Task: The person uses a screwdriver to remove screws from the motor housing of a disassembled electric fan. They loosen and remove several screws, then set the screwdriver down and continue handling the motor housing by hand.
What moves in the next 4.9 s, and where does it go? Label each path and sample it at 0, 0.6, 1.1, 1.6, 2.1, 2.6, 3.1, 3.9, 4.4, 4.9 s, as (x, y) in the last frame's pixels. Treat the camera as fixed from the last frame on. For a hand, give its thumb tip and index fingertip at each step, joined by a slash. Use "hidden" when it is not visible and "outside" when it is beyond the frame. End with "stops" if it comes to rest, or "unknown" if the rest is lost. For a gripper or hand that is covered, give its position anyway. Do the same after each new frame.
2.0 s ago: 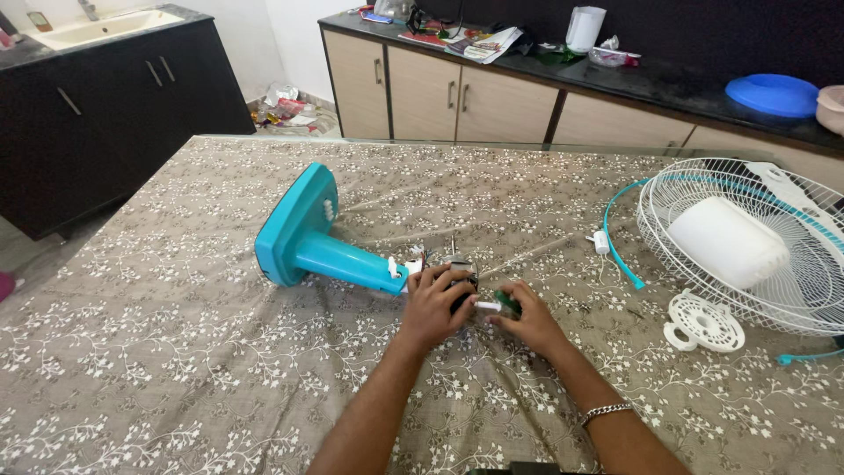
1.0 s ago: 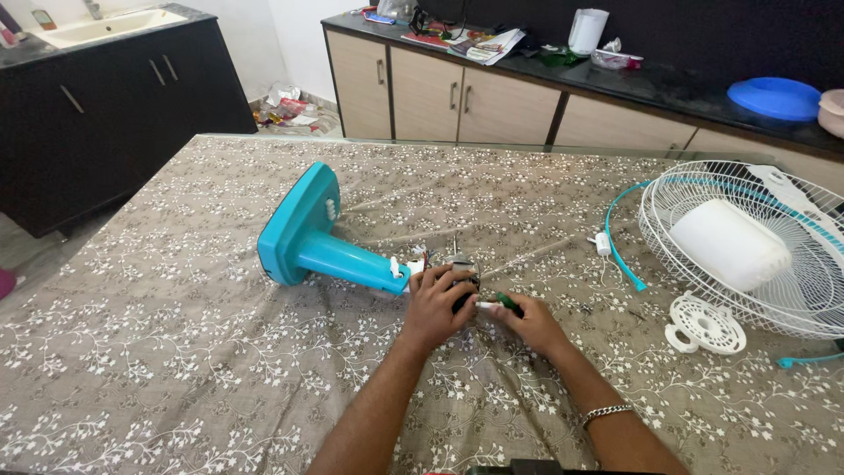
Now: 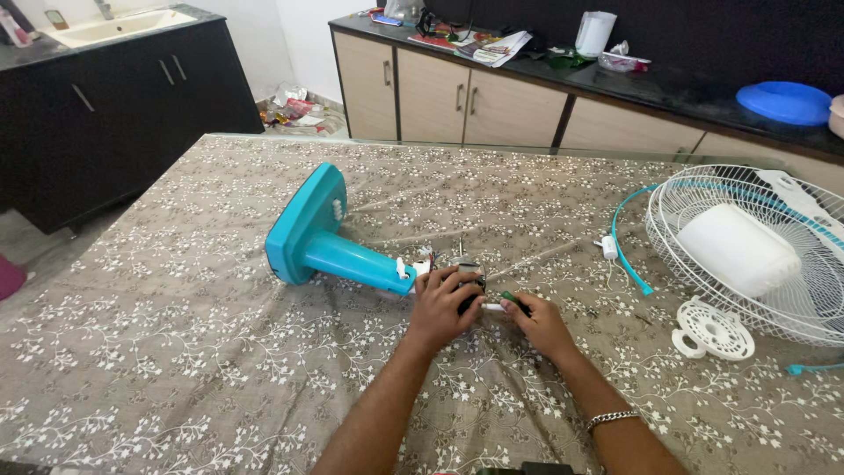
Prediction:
teal fan stand with attached motor: (364, 265) (366, 267) (365, 267) (366, 268) (367, 267) (366, 266) (368, 267) (369, 267) (366, 266) (409, 221)
green-handled screwdriver: (516, 302) (515, 301) (515, 305) (518, 305) (521, 303) (527, 298) (625, 285) (605, 289) (514, 308) (505, 315)
small white plastic knob: (493, 307) (494, 307) (494, 306) (497, 308) (497, 308) (505, 302) (608, 285) (611, 294) stops
left hand: (481, 301)/(478, 293) (483, 302)/(479, 293) (482, 302)/(479, 292) (484, 303)/(480, 293) (484, 302)/(479, 294) (484, 302)/(480, 292) (484, 301)/(481, 292) (384, 262)/(359, 270) (375, 255)/(376, 257) (414, 215)/(413, 217)
right hand: (505, 309)/(506, 299) (504, 309)/(507, 296) (503, 306)/(504, 309) (503, 312)/(510, 309) (502, 315)/(508, 298) (518, 297)/(517, 310) (605, 294)/(619, 280) (590, 285)/(599, 284) (500, 313)/(499, 313) (491, 322)/(493, 325)

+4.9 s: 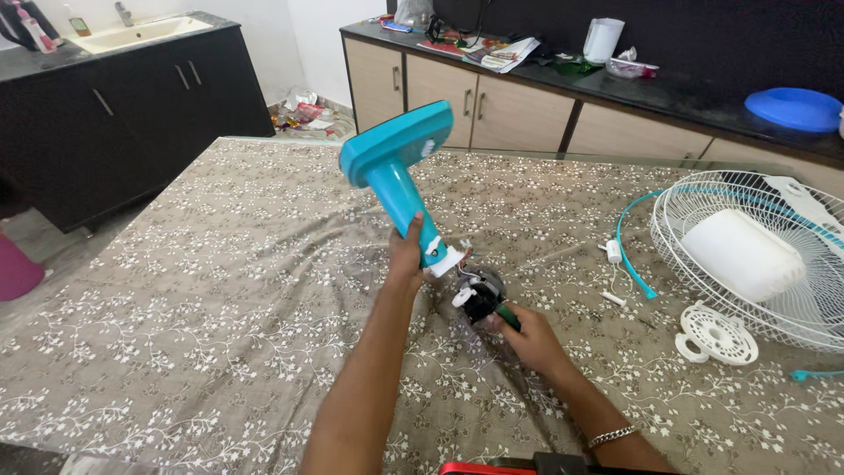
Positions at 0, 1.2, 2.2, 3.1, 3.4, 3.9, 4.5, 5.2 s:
teal fan stand with attached motor: (413, 220) (428, 232) stops
green-handled screwdriver: (506, 315) (485, 321) (525, 302) (502, 327) (490, 333) (500, 354) (492, 352) (488, 352)
left hand: (418, 215)/(416, 217) (456, 337)/(478, 290) (456, 315)/(485, 307) (469, 315)/(484, 284) (469, 318)/(482, 284) (456, 325)/(477, 279) (470, 324)/(468, 282) (470, 316)/(467, 281)
right hand: (492, 321)/(494, 325) (472, 325)/(478, 323) (522, 303)/(520, 300) (489, 336)/(490, 327) (501, 340)/(494, 336) (504, 347)/(493, 352) (489, 342)/(487, 353) (485, 341)/(478, 355)

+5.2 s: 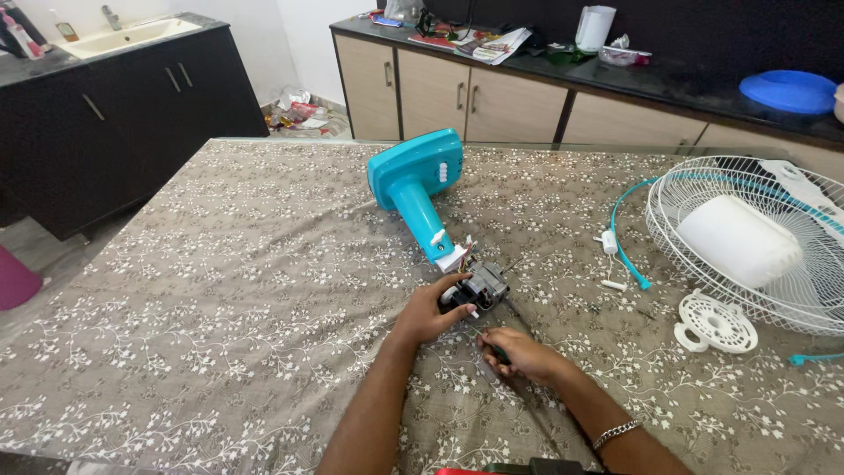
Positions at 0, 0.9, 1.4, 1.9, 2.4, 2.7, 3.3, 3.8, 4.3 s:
green-handled screwdriver: (491, 346) (482, 347) (481, 337) (480, 332) (482, 330) (481, 330) (488, 330) (489, 332) (497, 338)
left hand: (471, 310)/(468, 274) (472, 312)/(468, 275) (473, 314)/(470, 276) (473, 314)/(470, 276) (473, 313)/(470, 275) (473, 313)/(468, 273) (458, 278)/(451, 286) (481, 295)/(461, 280) (483, 276)/(476, 264)
right hand: (487, 335)/(481, 348) (481, 336)/(467, 347) (478, 336)/(469, 345) (479, 330)/(479, 338) (481, 333)/(479, 332) (480, 333)/(480, 327) (477, 331)/(479, 328) (492, 332)/(482, 332) (500, 319)/(488, 319)

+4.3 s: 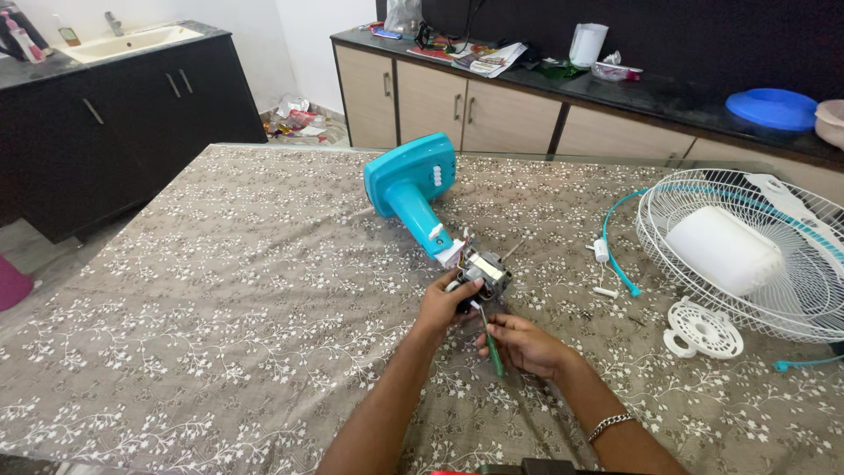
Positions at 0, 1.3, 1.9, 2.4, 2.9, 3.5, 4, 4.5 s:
green-handled screwdriver: (491, 343) (487, 334) (482, 329) (483, 327) (493, 343) (486, 323) stops
left hand: (477, 282)/(471, 271) (445, 272)/(459, 269) (453, 277)/(454, 269) (461, 282)/(456, 270) stops

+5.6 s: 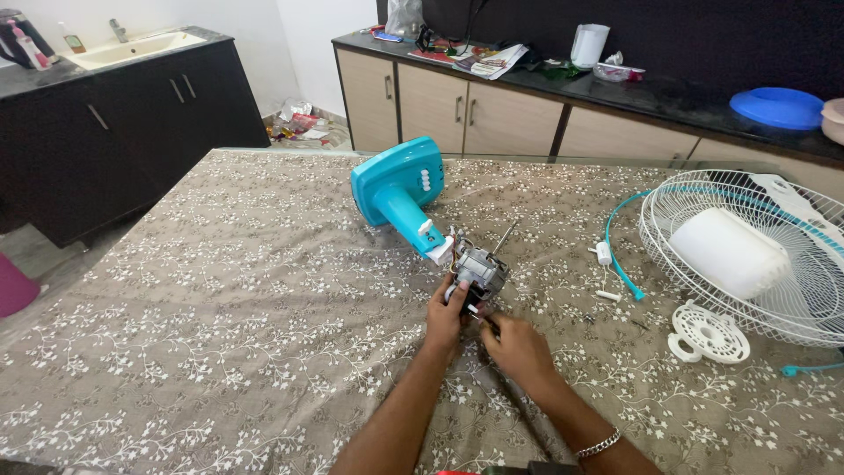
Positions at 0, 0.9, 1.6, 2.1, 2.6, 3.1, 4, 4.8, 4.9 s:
green-handled screwdriver: (491, 325) (493, 327) (491, 330) (491, 330) (492, 333) (496, 337) (493, 348) (495, 341) (496, 340)
right hand: (486, 329)/(487, 324) (483, 329)/(486, 323) (480, 331)/(487, 322) (487, 316)/(476, 326) (489, 316)/(478, 323) (487, 316)/(482, 323) (487, 332)/(476, 340) stops

